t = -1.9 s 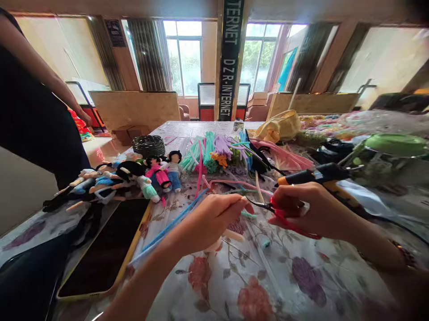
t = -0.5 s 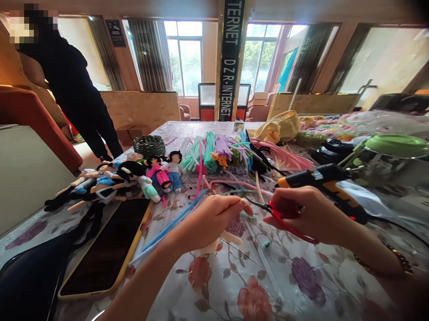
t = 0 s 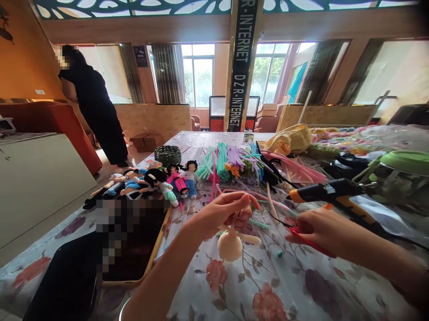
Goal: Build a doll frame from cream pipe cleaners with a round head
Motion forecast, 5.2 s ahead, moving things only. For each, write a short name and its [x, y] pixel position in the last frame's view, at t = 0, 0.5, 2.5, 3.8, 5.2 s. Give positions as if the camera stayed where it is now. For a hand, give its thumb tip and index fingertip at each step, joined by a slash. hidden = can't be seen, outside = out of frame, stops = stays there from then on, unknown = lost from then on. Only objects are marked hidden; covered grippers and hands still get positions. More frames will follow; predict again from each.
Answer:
red-handled scissors: [298, 235] [285, 246] [293, 250] stops
cream doll frame with round head: [231, 239] [230, 238] [252, 231] [248, 227] [250, 228]
short cream pipe cleaner: [271, 202] [271, 202] [271, 202] hidden [255, 181]
left hand: [252, 196]/[259, 210] [237, 185]/[240, 201] [261, 213]/[268, 209] [257, 209]/[263, 205] [258, 206]/[266, 201]
right hand: [285, 235]/[315, 243] [295, 244]/[301, 253] unknown

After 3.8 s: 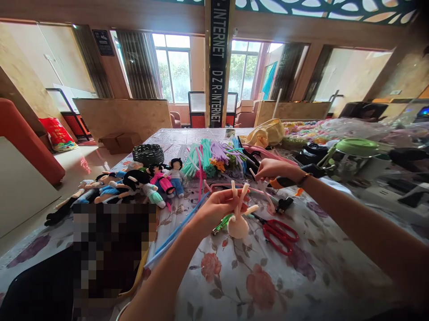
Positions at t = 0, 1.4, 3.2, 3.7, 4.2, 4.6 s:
cream doll frame with round head: [238, 218] [240, 218] [240, 216] [232, 200] [199, 180] [186, 175]
short cream pipe cleaner: hidden [247, 170] [259, 163] stops
left hand: [245, 199]/[249, 196] [245, 197]/[252, 192] [248, 204]/[246, 202] [231, 191]/[230, 186] [192, 174]/[191, 173] [177, 172]/[175, 162]

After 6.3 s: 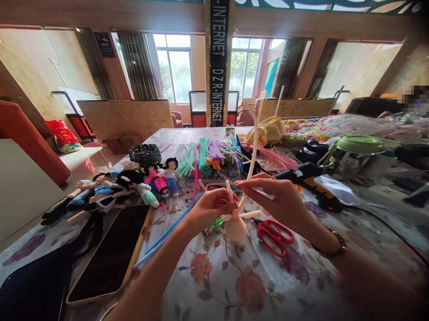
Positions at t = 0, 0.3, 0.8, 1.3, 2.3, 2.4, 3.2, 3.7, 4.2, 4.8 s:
cream doll frame with round head: [236, 220] [239, 221] [241, 220] [239, 220] [240, 222] [239, 222] [240, 223] [225, 202] [230, 205] [236, 212]
long cream pipe cleaner: [255, 152] [274, 135] [274, 150] [252, 159] [254, 156] [258, 159] [253, 178] [251, 187] [256, 189] [250, 184]
left hand: [242, 206]/[239, 204] [243, 210]/[241, 207] [245, 208]/[240, 204] [243, 206]/[239, 203] [245, 207]/[240, 203] [244, 207]/[240, 203] [241, 210]/[242, 206] [215, 177]/[226, 183] [232, 195]/[232, 190] [241, 203]/[232, 189]
right hand: [245, 190]/[237, 186] [242, 196]/[236, 186] [246, 188]/[241, 187] [241, 196]/[236, 182] [242, 198]/[238, 183] [243, 197]/[239, 184] [250, 185]/[242, 176] [260, 202]/[246, 198] [259, 195]/[249, 196] [244, 192]/[246, 194]

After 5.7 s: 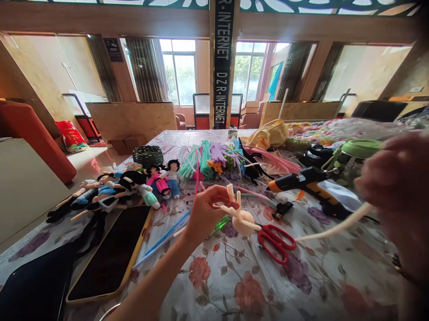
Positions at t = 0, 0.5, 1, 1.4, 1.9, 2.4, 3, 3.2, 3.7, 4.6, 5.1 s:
cream doll frame with round head: [241, 218] [240, 217] [241, 217] [239, 219] [241, 221] [237, 222] [237, 224] [237, 224] [237, 226] [235, 223] [235, 222]
long cream pipe cleaner: [284, 179] [254, 188] [266, 212] [264, 215] [264, 216] [263, 214] [263, 214] [264, 214] [263, 218] hidden hidden

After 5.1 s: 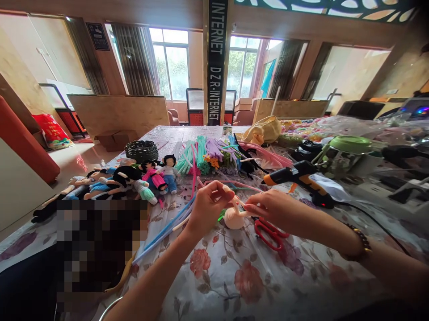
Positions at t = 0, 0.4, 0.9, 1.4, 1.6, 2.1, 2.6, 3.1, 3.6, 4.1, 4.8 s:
long cream pipe cleaner: hidden [293, 213] [308, 209] [307, 207] [305, 206] [299, 192] [297, 179] [296, 189] [293, 185] [299, 192] [295, 192]
left hand: [238, 194]/[228, 196] [238, 192]/[227, 196] [235, 190]/[226, 195] [233, 191]/[226, 194] [233, 191]/[226, 194] [235, 191]/[228, 195] [235, 190]/[228, 194] [233, 191]/[226, 194] [232, 190]/[225, 193] [230, 191]/[223, 192] [228, 188]/[220, 191]
right hand: [246, 206]/[253, 215] [256, 206]/[255, 214] [258, 207]/[247, 207] [257, 208]/[245, 207] [255, 209]/[245, 210] [249, 208]/[241, 212] [250, 210]/[237, 210] [253, 206]/[252, 218] [248, 211]/[245, 219] [249, 211]/[249, 218] [245, 211]/[240, 215]

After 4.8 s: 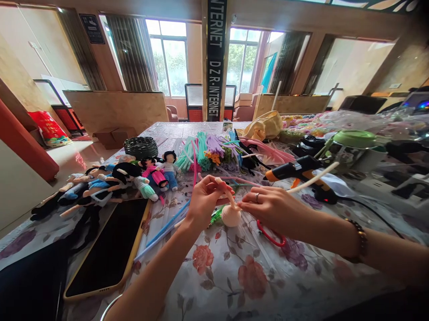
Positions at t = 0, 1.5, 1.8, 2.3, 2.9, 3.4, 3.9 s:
long cream pipe cleaner: [300, 187] [301, 201] [305, 202] [298, 200] [293, 207] [293, 202] [290, 186]
left hand: [231, 184]/[222, 187] [229, 182]/[219, 187] [229, 182]/[219, 188] [223, 182]/[218, 187] [220, 183]/[216, 188] stops
right hand: [248, 207]/[243, 211] [254, 209]/[241, 206] [252, 213]/[241, 209] [250, 212]/[240, 209] [258, 209]/[238, 207] [251, 210]/[238, 207] [246, 209]/[234, 208]

